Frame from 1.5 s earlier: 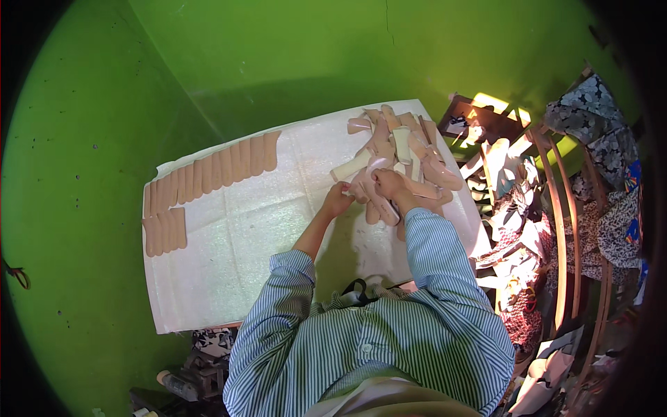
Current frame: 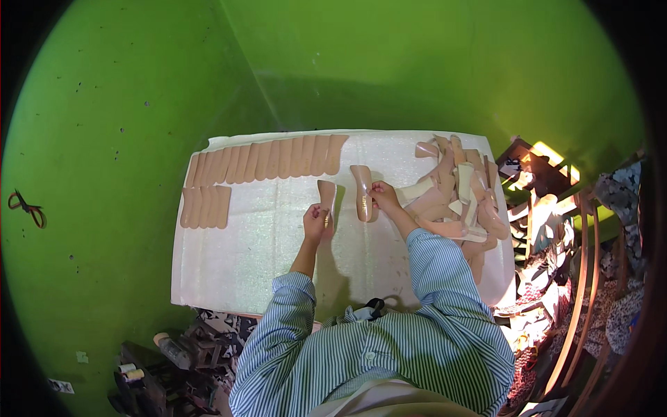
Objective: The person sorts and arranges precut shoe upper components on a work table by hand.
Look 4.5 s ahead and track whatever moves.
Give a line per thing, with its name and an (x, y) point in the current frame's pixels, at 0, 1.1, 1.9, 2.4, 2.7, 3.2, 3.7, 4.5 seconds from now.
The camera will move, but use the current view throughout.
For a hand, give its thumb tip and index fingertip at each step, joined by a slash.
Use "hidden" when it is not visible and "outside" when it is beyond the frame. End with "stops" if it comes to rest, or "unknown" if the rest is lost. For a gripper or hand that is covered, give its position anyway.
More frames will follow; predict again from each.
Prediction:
tan insole-shaped piece: (326, 204) (235, 202) (235, 202) (233, 198) (232, 204) stops
tan insole-shaped piece: (364, 193) (262, 208) (249, 207) stops
left hand: (325, 209)/(324, 206) (234, 206)/(235, 205) (236, 207)/(231, 203) (241, 210)/(238, 205) (243, 213)/(241, 209) (315, 206)/(317, 201) (415, 224)/(419, 209) (346, 217)/(351, 205)
right hand: (367, 190)/(368, 189) (271, 205)/(274, 202) (257, 205)/(261, 203) (258, 205)/(263, 201) (259, 202)/(267, 197) (349, 198)/(352, 192) (459, 222)/(469, 217) (411, 213)/(420, 204)

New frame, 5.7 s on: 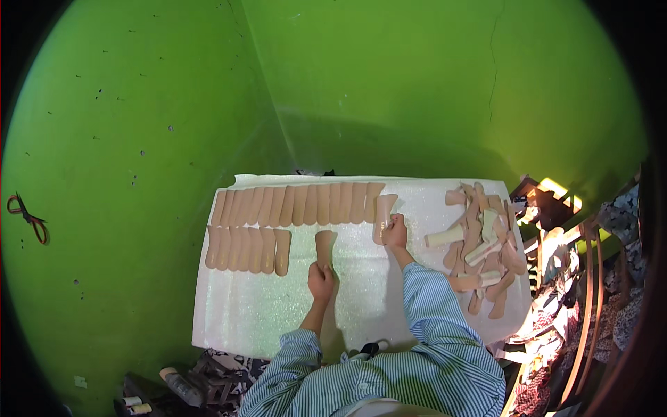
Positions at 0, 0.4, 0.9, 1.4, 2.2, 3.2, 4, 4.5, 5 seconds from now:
tan insole-shaped piece: (324, 253) (331, 252) (360, 221) (395, 201) stops
tan insole-shaped piece: (382, 217) (386, 200) stops
tan insole-shaped piece: hidden hidden hidden hidden (462, 239) (420, 263) (397, 265) (364, 272) (298, 283)
tan insole-shaped piece: hidden hidden hidden hidden hidden hidden (410, 255) (379, 269) (310, 262)
left hand: (327, 267)/(323, 264) (330, 268)/(325, 265) (359, 239)/(359, 240) (372, 248)/(372, 247) (376, 247)/(373, 245) (411, 248)/(420, 249) (398, 254)/(397, 248) (364, 266)/(363, 257) (300, 280)/(301, 272)
right hand: (392, 223)/(394, 217) (392, 205)/(396, 199) (376, 233)/(376, 232) (404, 214)/(403, 214) (432, 252)/(439, 244) (468, 253)/(471, 247) (411, 275)/(411, 265) (383, 266)/(381, 266) (321, 259)/(319, 257)

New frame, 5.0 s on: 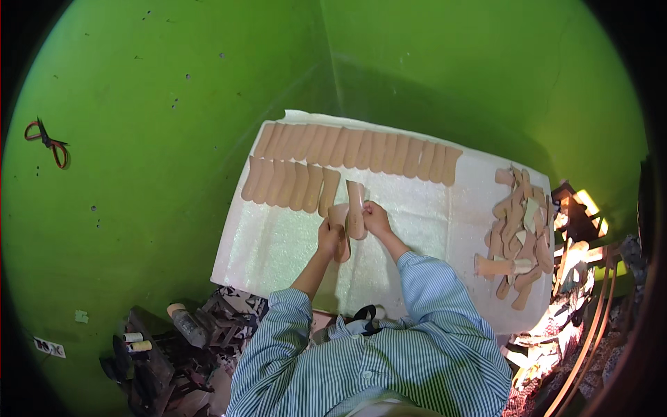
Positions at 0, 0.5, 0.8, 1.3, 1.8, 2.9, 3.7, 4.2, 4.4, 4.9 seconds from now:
tan insole-shaped piece: (340, 229) (331, 217) (336, 216) (410, 207) (464, 181) (461, 169) stops
tan insole-shaped piece: (355, 210) (346, 192) stops
left hand: (340, 227)/(341, 219) (333, 220)/(334, 209) (338, 218)/(337, 207) (410, 208)/(406, 197) (437, 227)/(434, 220) (437, 227)/(433, 219) (501, 233)/(501, 227) (507, 235)/(507, 229) (512, 237)/(512, 235) (503, 229)/(504, 228)
right hand: (365, 210)/(363, 208) (355, 198)/(357, 196) (361, 198)/(361, 198) (414, 224)/(414, 223) (462, 192)/(461, 192) (517, 214)/(525, 207) (521, 221)/(523, 216) (524, 226)/(524, 226) (528, 230)/(527, 232) (519, 229)/(519, 228)

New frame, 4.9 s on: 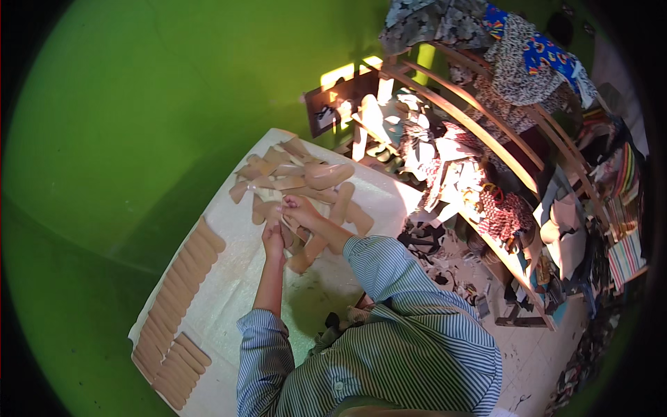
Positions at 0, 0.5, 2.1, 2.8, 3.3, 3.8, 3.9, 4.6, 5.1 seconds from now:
tan insole-shaped piece: (275, 221) (261, 222) (255, 226) (231, 253) (226, 288) (206, 321) (206, 326) (211, 343) (186, 347)
tan insole-shaped piece: hidden hidden (278, 216) (249, 240) (245, 279) (227, 314) (224, 325) (225, 337) (205, 341)
tan insole-shaped piece: hidden hidden hidden hidden hidden (219, 293) (221, 298) (237, 304) (226, 341)
left hand: (278, 220)/(281, 216) (264, 227)/(269, 223) (267, 233)/(268, 225) (247, 251)/(248, 244) (247, 282)/(243, 275) (222, 322)/(213, 315) (217, 326)/(211, 317) (224, 332)/(227, 332) (203, 334)/(197, 335)
right hand: (279, 208)/(281, 205) (282, 204)/(280, 204) (285, 224)/(281, 217) (265, 248)/(264, 242) (261, 272)/(258, 266) (235, 300)/(231, 294) (233, 306)/(229, 300) (248, 293)/(245, 275) (235, 332)/(229, 319)

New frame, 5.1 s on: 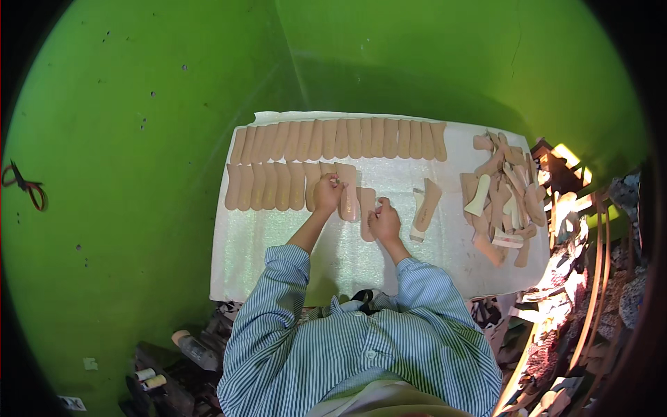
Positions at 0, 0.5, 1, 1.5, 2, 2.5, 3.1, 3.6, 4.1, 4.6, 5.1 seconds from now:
tan insole-shaped piece: (367, 213) (377, 211) (376, 206) (363, 187) (357, 185) (357, 181) (360, 181) (359, 176) stops
tan insole-shaped piece: (427, 204) (427, 204) (427, 204) (427, 204) (427, 204) (427, 204) (427, 204) (426, 205) (419, 204) (405, 195) (377, 176)
tan insole-shaped piece: (417, 216) (417, 216) (417, 216) (417, 216) (417, 216) (417, 216) (417, 216) (417, 216) (420, 208) (391, 210) (397, 227)
left hand: (344, 184)/(335, 178) (343, 183)/(335, 175) (340, 185)/(337, 176) (349, 204)/(345, 182) (347, 219)/(347, 197) (348, 215)/(346, 195) (350, 216)/(348, 197) (384, 225)/(390, 214) (406, 228)/(406, 215) (399, 227)/(392, 209) (401, 239)/(402, 226)
right hand: (372, 214)/(381, 200) (378, 212)/(383, 208) (381, 207)/(384, 202) (370, 187)/(370, 185) (365, 184)/(367, 181) (364, 180)/(366, 178) (366, 185)/(370, 183) (422, 216)/(438, 205) (418, 213)/(426, 207) (406, 199)/(400, 198) (384, 171)/(385, 170)

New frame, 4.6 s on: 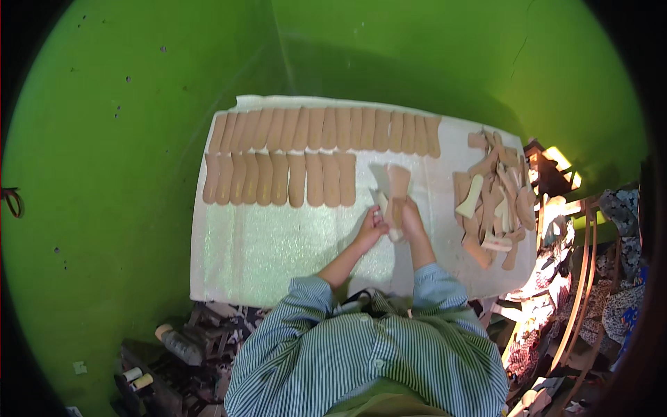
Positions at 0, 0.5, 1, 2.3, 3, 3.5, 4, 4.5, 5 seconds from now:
tan insole-shaped piece: (397, 193) (367, 170) (365, 181) (356, 174) (364, 178) (367, 175) (363, 179) stops
tan insole-shaped piece: (387, 216) (393, 236) hidden (412, 199) (413, 202) (414, 202) (453, 182) (445, 138) (449, 139)
left hand: (388, 225)/(381, 205) (390, 237)/(392, 224) (391, 242)/(394, 230) (343, 187)/(344, 175) (361, 186)/(360, 181) (368, 190)/(364, 190) (418, 207)/(418, 201) (421, 213)/(417, 209) (418, 212)/(413, 210)
right hand: (398, 197)/(391, 195) (375, 165)/(376, 164) (365, 176)/(374, 174) (413, 198)/(405, 195) (411, 199)/(405, 195) (413, 200)/(406, 196) (446, 182)/(444, 182) (437, 139)/(439, 140) (445, 139)/(449, 138)

